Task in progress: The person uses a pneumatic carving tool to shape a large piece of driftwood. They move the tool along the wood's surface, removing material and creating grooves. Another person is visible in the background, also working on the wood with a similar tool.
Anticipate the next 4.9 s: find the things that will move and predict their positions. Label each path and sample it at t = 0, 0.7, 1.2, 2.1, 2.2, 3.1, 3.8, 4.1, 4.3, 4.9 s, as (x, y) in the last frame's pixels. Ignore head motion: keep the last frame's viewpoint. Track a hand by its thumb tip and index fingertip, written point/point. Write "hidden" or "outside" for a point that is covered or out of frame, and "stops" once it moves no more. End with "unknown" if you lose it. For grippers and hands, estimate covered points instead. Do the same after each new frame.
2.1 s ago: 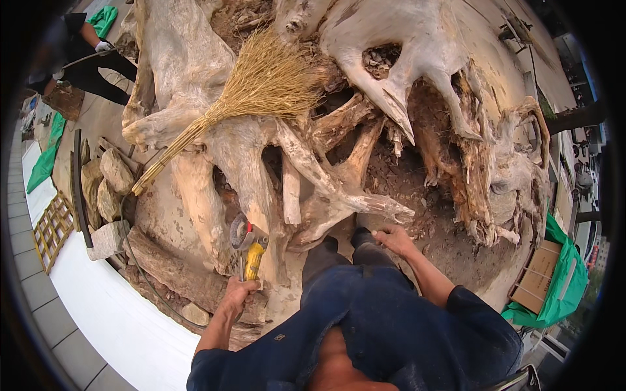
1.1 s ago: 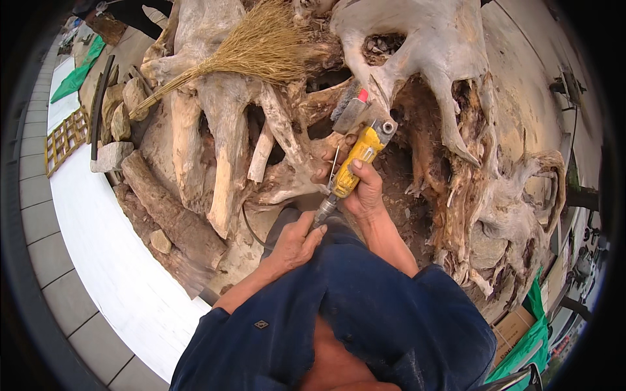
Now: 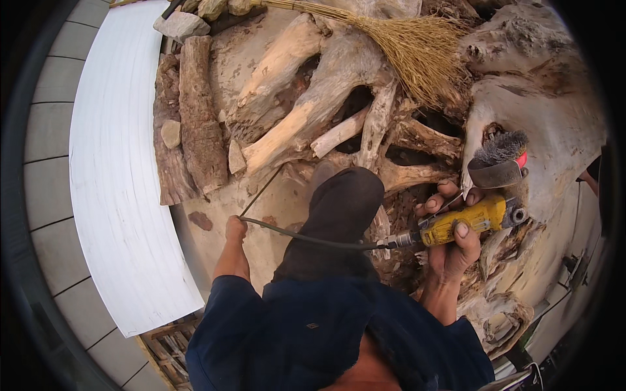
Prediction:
yellow pneumatic grinder: (473, 217) (408, 156) (510, 236) (496, 261) (485, 252) (455, 259) (444, 308) (429, 331) (430, 334) (425, 326)
dark air hose: (293, 235) (189, 169) (285, 190) (270, 167) (260, 157) (377, 266) (355, 227) (338, 222) (306, 201) (138, 223)
left hand: (243, 219)/(242, 222) (134, 68)/(136, 65) (293, 114)/(296, 104) (305, 34)/(313, 17) (298, 33)/(306, 16) (366, 219)/(382, 211) (363, 191)/(363, 182) (325, 115)/(318, 111) (252, 77)/(248, 79) (32, 166)/(35, 160)
right hand: (460, 227)/(468, 198) (388, 166)/(399, 143) (497, 238)/(508, 214) (486, 257)/(495, 244) (475, 249)/(483, 234) (450, 255)/(458, 242) (446, 304)/(452, 297) (431, 325)/(438, 319) (429, 330)/(438, 324) (426, 323)/(438, 308)

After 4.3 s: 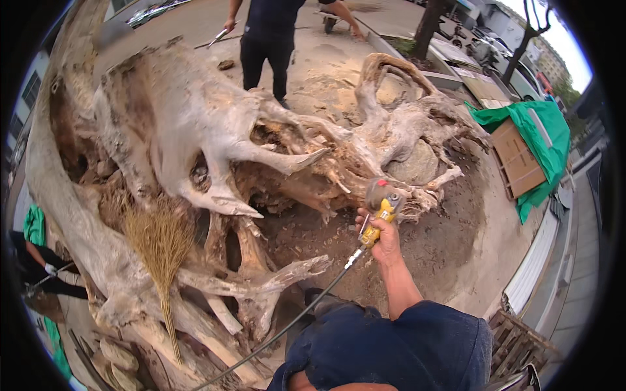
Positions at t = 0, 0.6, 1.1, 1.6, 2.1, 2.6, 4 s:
yellow pneumatic grinder: (381, 215) (368, 229) (400, 223) (460, 245) (426, 272) (459, 253) (443, 188)
dark air hose: (279, 334) outside outside outside (284, 387) (403, 321) (445, 220)
right hand: (374, 220)/(371, 208) (361, 232)/(348, 219) (396, 225)/(382, 215) (458, 237)/(450, 227) (423, 278)/(419, 263) (453, 260)/(453, 245) (442, 190)/(434, 189)

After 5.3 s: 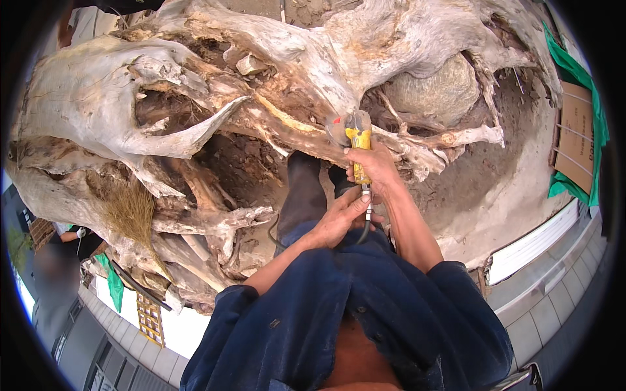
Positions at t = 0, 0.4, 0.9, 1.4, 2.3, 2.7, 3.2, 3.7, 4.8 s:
yellow pneumatic grinder: (360, 149) (377, 148) (367, 139) (354, 134) (309, 115) (302, 111) (290, 103) (276, 91) (300, 118)
dark air hose: (365, 233) (394, 223) (390, 211) (383, 201) (346, 187) (332, 184) (311, 182) (301, 171) (324, 193)
left hand: (369, 195)/(376, 192) (389, 217)/(395, 217) (370, 184)/(382, 188) (346, 143)/(366, 161) (315, 122)/(322, 124) (309, 119)/(309, 118) (298, 117)/(292, 112) (285, 105)/(278, 101) (309, 132)/(304, 128)
right hand: (349, 150)/(352, 149) (370, 146)/(370, 152) (358, 139)/(361, 145) (343, 133)/(347, 139) (304, 121)/(307, 127) (297, 116)/(299, 122) (284, 108)/(284, 114) (272, 97)/(270, 102) (295, 123)/(295, 129)

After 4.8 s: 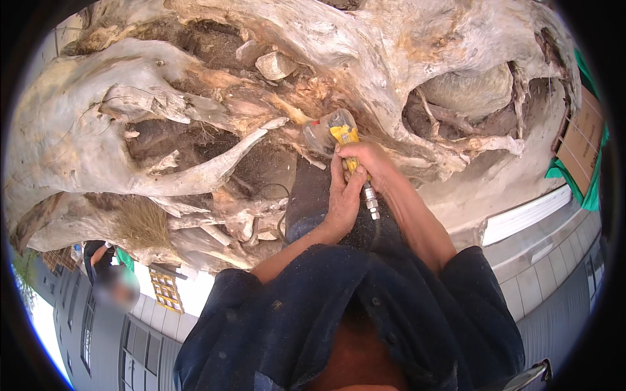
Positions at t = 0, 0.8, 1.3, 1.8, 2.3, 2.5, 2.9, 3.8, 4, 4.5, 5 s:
yellow pneumatic grinder: (346, 142) (365, 159) (369, 161) (362, 169) (365, 171) (388, 170) (396, 171) (384, 156) (376, 151) (361, 140) (375, 142)
dark air hose: (377, 235) (384, 246) (384, 246) (377, 248) (384, 248) (393, 247) (404, 249) (423, 234) (421, 231) (416, 225) (409, 226)
left hand: (361, 168)/(348, 148) (373, 181)/(363, 160) (373, 187)/(368, 168) (369, 197)/(361, 174) (374, 200)/(368, 181) (389, 197)/(385, 179) (398, 198)/(394, 180) (401, 175)/(391, 166) (395, 170)/(383, 160) (385, 163)/(365, 147) (389, 164)/(382, 155)
right hand: (343, 150)/(340, 153) (358, 166)/(357, 165) (360, 169)/(360, 168) (357, 180)/(355, 177) (363, 183)/(364, 181) (380, 181)/(380, 178) (389, 182)/(390, 180) (382, 164)/(382, 167) (377, 160)/(376, 165) (362, 150)/(361, 155) (372, 151)/(371, 154)

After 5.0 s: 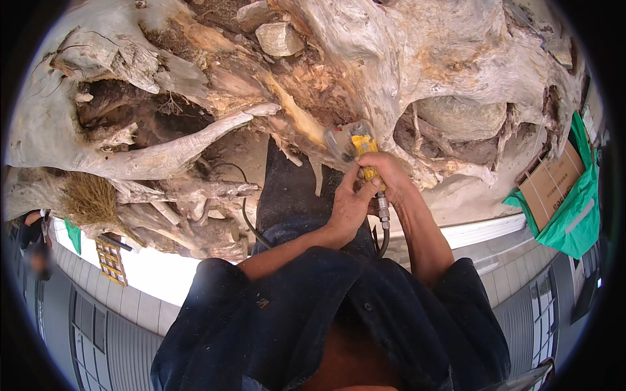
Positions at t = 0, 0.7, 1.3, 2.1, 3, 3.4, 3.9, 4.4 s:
yellow pneumatic grinder: (366, 151) (344, 141) (339, 139) (336, 126) (323, 102) (324, 92) (326, 93) (328, 99)
dark air hose: (384, 244) (368, 246) (349, 243) (351, 238) (357, 230) (356, 220) (356, 216) (354, 221)
left hand: (379, 180)/(369, 166) (354, 176)/(343, 156) (343, 172)/(335, 152) (342, 158)/(332, 138) (338, 144)/(323, 121) (337, 131)/(323, 108) (342, 131)/(329, 110) (342, 135)/(329, 115)
right hand: (360, 160)/(358, 162) (338, 152)/(333, 155) (331, 146)/(328, 151) (326, 133)/(320, 138) (314, 115)/(311, 121) (316, 104)/(313, 108) (318, 104)/(316, 109) (321, 108)/(317, 111)

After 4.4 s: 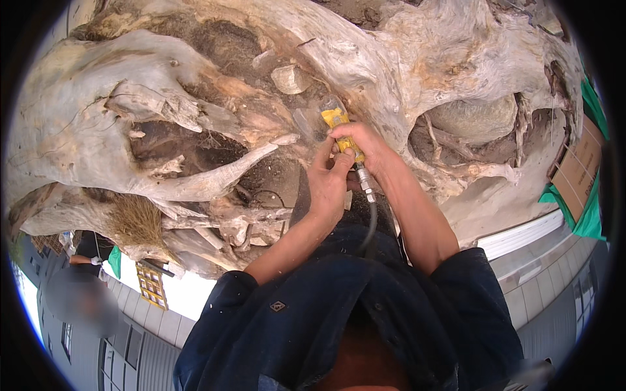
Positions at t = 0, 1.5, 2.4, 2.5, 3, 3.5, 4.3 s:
yellow pneumatic grinder: (338, 124) (354, 156) (355, 155) (346, 147) (354, 151) (363, 157) (381, 169)
dark air hose: (373, 227) (378, 247) (373, 246) (370, 245) (378, 245) (387, 244) (400, 250)
left hand: (352, 152)/(342, 137) (361, 185)/(351, 169) (359, 184)/(349, 167) (353, 179)/(341, 160) (360, 180)/(353, 163) (368, 182)/(363, 167) (383, 192)/(382, 181)
right hand: (333, 132)/(332, 136) (346, 163)/(342, 167) (348, 162)/(345, 166) (340, 154)/(338, 159) (349, 158)/(347, 162) (357, 162)/(354, 165) (375, 175)/(373, 177)

